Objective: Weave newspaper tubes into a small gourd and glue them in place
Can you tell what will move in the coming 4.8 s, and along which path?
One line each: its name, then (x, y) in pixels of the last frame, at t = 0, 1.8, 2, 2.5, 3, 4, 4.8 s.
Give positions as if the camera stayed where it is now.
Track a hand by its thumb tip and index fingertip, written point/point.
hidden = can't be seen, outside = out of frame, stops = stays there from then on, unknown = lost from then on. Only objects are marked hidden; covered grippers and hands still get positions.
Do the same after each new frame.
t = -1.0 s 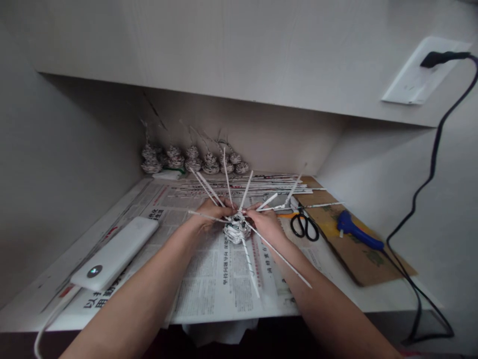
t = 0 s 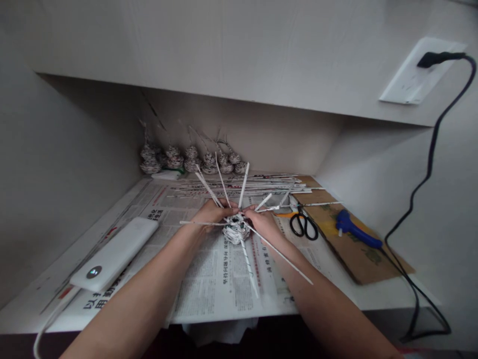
left hand: (243, 214)/(238, 208) (242, 214)/(236, 207) (239, 211)/(234, 204) (233, 203)/(229, 200) (236, 205)/(234, 201) (244, 210)/(239, 204) (239, 211)/(238, 209)
right hand: (245, 212)/(245, 214) (243, 209)/(245, 210) (244, 206)/(247, 209) (272, 188)/(267, 193) (240, 207)/(241, 212) (247, 203)/(250, 205) (244, 205)/(246, 207)

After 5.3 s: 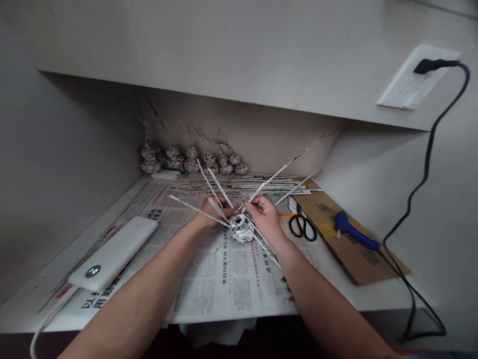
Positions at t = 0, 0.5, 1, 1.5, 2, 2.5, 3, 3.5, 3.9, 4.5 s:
partly woven newspaper gourd with protruding tubes: (241, 228) (243, 229) (243, 232) (242, 234) (236, 225) (237, 226) (237, 226) (236, 227) (236, 228) (229, 228)
left hand: (242, 213)/(238, 209) (244, 212)/(243, 209) (246, 218)/(242, 215) (247, 221)/(246, 212) (238, 209)/(233, 207) (242, 213)/(233, 209) (242, 212)/(233, 207) (239, 214)/(237, 209) (240, 213)/(236, 209) (234, 212)/(229, 209)
right hand: (246, 203)/(249, 205) (245, 204)/(247, 206) (244, 204)/(248, 205) (243, 206)/(241, 205) (249, 207)/(245, 200) (240, 207)/(241, 215) (243, 205)/(242, 209) (244, 205)/(243, 207) unknown

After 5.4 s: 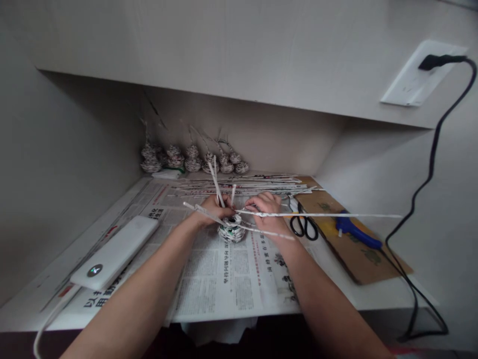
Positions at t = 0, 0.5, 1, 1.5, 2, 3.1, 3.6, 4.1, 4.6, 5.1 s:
partly woven newspaper gourd with protruding tubes: (232, 229) (236, 230) (235, 215) (239, 218) (240, 219) (239, 225) stops
left hand: (237, 214)/(234, 210) (240, 215)/(238, 211) (234, 199)/(229, 199) (238, 204)/(235, 203) (240, 206)/(237, 205) (243, 210)/(234, 206) (244, 210)/(237, 206) (242, 206)/(236, 205) (243, 208)/(235, 205) (240, 207)/(233, 200)
right hand: (249, 206)/(247, 209) (250, 201)/(256, 195) (244, 210)/(240, 208) (241, 206)/(242, 208) (242, 205)/(242, 204) (242, 207)/(244, 212) (242, 209)/(242, 211) unknown

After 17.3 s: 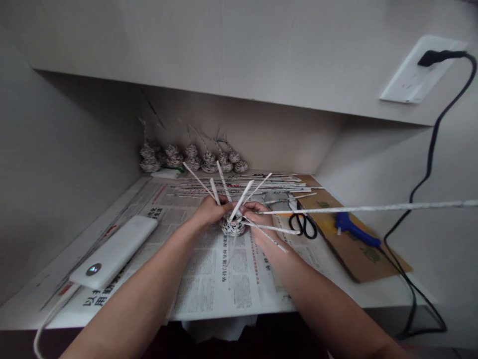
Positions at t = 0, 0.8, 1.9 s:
left hand: (238, 205)/(233, 210) (242, 214)/(235, 210) (242, 213)/(233, 210)

